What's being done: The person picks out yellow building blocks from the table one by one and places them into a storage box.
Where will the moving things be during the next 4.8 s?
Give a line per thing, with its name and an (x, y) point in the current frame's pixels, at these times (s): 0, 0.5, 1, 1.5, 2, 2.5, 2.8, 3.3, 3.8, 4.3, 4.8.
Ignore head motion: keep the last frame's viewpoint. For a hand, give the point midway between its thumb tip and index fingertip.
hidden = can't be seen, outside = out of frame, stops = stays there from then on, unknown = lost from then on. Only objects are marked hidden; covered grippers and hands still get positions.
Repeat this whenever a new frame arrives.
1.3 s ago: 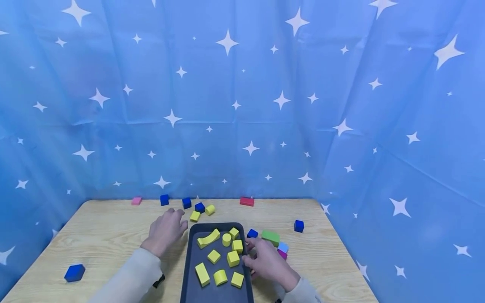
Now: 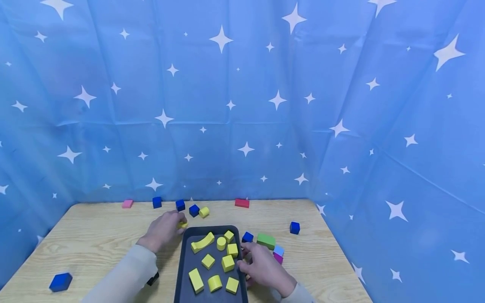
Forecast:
yellow cube block: (183, 225) (175, 226) (176, 227) (188, 243) (190, 250) (192, 251) (191, 263) stops
left hand: (191, 228) (185, 228) (186, 229) (201, 247) (200, 256) (201, 257) (202, 255) (206, 225) (208, 216) (216, 214) (214, 222)

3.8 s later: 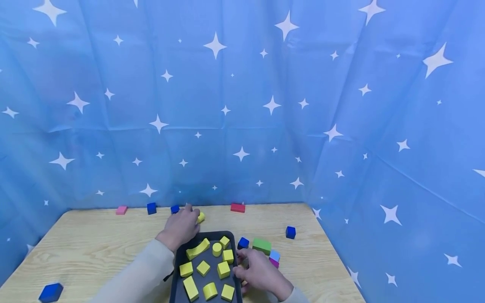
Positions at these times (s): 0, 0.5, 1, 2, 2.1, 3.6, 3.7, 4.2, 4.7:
yellow cylinder block: (200, 217) hidden hidden (198, 218) (198, 219) (205, 246) stops
left hand: (203, 221) (212, 219) (209, 227) (206, 222) (207, 222) (214, 248) (215, 249) stops

